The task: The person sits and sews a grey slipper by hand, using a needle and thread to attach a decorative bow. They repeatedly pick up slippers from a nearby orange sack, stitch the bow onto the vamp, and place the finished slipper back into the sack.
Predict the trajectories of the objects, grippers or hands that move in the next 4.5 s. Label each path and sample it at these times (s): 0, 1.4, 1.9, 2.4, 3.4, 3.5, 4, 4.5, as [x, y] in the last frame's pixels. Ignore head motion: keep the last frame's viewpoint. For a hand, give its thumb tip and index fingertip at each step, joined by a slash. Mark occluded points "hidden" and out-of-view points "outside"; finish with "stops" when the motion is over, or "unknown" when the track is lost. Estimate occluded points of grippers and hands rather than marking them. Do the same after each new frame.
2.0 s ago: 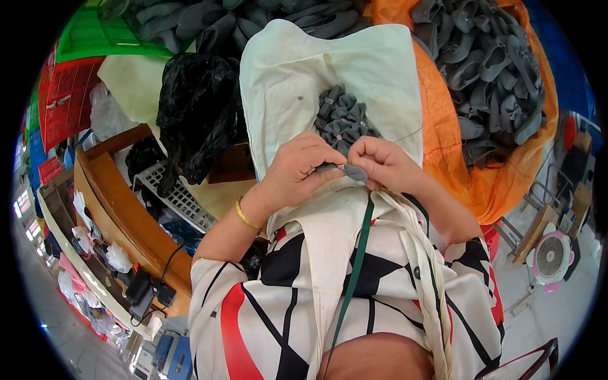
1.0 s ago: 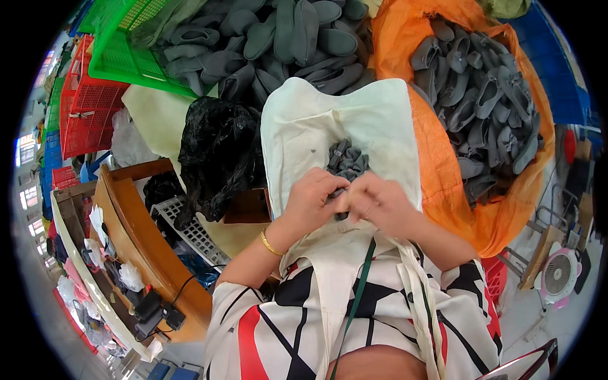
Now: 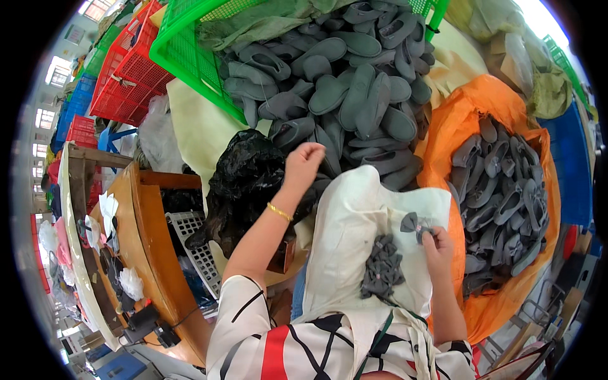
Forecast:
grey fabric bow: [417, 228] [412, 254] [343, 280] stops
left hand: [322, 152]/[323, 151] [326, 310]/[324, 299] [344, 265]/[350, 261] [349, 268]/[353, 265] [352, 274]/[355, 267] [351, 273]/[353, 266] [349, 268]/[351, 265] [346, 268]/[348, 264]
right hand: [422, 236]/[424, 234] [420, 262]/[416, 260] [361, 290]/[360, 284] [370, 280]/[368, 275] [368, 281]/[366, 278] [368, 282]/[366, 277] [366, 281]/[364, 274] [362, 279]/[361, 273]

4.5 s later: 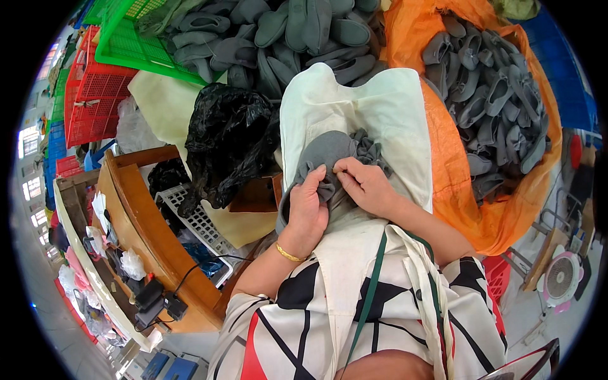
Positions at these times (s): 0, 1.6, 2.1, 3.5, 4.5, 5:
grey slipper: [316, 164] [344, 128] [363, 155] [362, 148] stops
grey fabric bow: [322, 180] [371, 169] hidden [356, 178] [360, 181] [371, 185]
sewing needle with thread: [333, 172] hidden hidden [388, 177] [368, 185] hidden
left hand: [319, 167]/[323, 163] [362, 176]/[360, 164] [370, 184]/[371, 170] [354, 181]/[359, 181] [352, 181]/[360, 177] [363, 188]/[366, 180]
right hand: [342, 175]/[339, 169] [405, 152]/[399, 158] [403, 156]/[403, 162] [397, 180]/[391, 177] [378, 193]/[372, 189] [377, 193]/[373, 194]

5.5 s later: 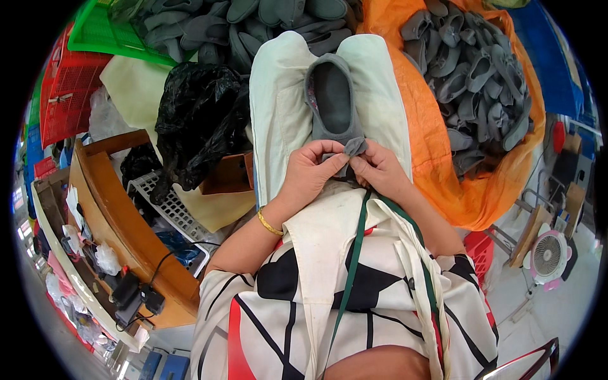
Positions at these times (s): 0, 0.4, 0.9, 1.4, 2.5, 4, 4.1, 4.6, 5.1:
grey fabric bow: [350, 151] [353, 151] [354, 153] [343, 151] [318, 158] [330, 170] stops
left hand: [344, 156]/[344, 150] [345, 157]/[346, 150] [346, 158]/[346, 153] [339, 162]/[338, 157] [328, 162]/[329, 155] [310, 177]/[324, 166] stops
right hand: [351, 159]/[347, 156] [354, 161]/[347, 153] [360, 163]/[348, 156] [343, 158]/[342, 142] [338, 156]/[343, 154] [344, 165]/[338, 160] [344, 165]/[339, 159] [343, 164]/[336, 159] [333, 160]/[331, 157]

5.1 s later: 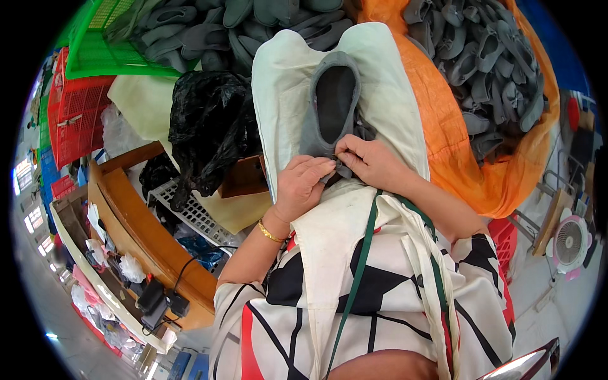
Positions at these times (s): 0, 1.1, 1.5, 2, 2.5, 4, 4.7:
sewing needle with thread: [335, 157] [356, 123] [365, 108] [340, 156] [338, 167] [334, 168] [332, 162]
right hand: [343, 157]/[342, 154] [330, 149]/[335, 149] [378, 94]/[374, 106] [351, 156]/[347, 156] [353, 174]/[348, 170] [348, 172]/[343, 168] [339, 165]/[340, 160]

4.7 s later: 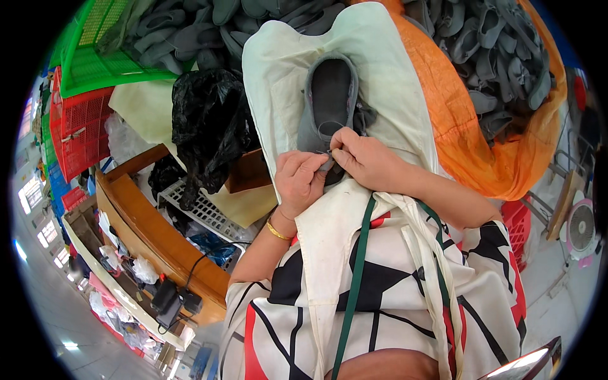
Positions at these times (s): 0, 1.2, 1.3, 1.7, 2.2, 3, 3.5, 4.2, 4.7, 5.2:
grey slipper: [330, 114] [330, 114] [330, 114] [330, 114] [330, 114] [306, 100] [285, 120] [269, 111] stops
grey fabric bow: [328, 160] [335, 156] [333, 157] [333, 156] [333, 155] [308, 143] [271, 96] [276, 104] [281, 109] [273, 95]
sewing needle with thread: [330, 150] [336, 64] [379, 33] [323, 125] [320, 112] [335, 103] [345, 98] hidden hidden [313, 80]
left hand: [325, 165]/[326, 156] [325, 164]/[326, 153] [324, 163]/[324, 152] [322, 161]/[324, 151] [323, 159]/[323, 149] [281, 150]/[267, 138] [245, 76]/[238, 71] [277, 115]/[263, 107] [280, 118]/[274, 114] [265, 95]/[271, 105]
right hand: [337, 152]/[338, 147] [349, 62]/[345, 77] [389, 36]/[380, 45] [345, 138]/[338, 133] [326, 113]/[341, 116] [341, 102]/[352, 101] [352, 98]/[356, 94] [292, 106]/[281, 95] [291, 107]/[287, 98] [317, 80]/[329, 77]

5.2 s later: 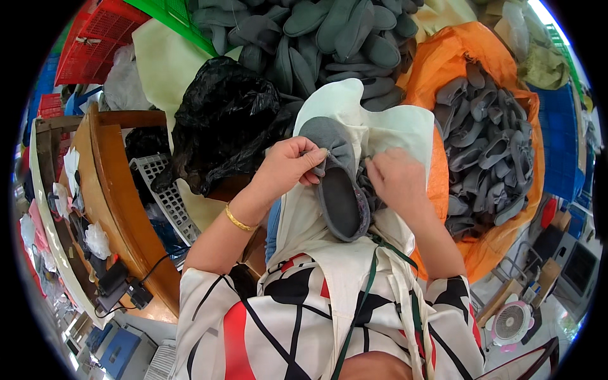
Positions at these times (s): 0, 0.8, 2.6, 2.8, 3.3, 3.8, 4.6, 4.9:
sewing needle with thread: [366, 161] [366, 181] [330, 167] [327, 161] [327, 158] [326, 157] [331, 155] [327, 142]
right hand: [369, 163]/[379, 166] [400, 168]/[395, 182] [336, 172]/[337, 167] [332, 168]/[336, 164] [335, 170]/[337, 165] [333, 170]/[338, 165] [333, 160]/[337, 151] [337, 150]/[340, 150]

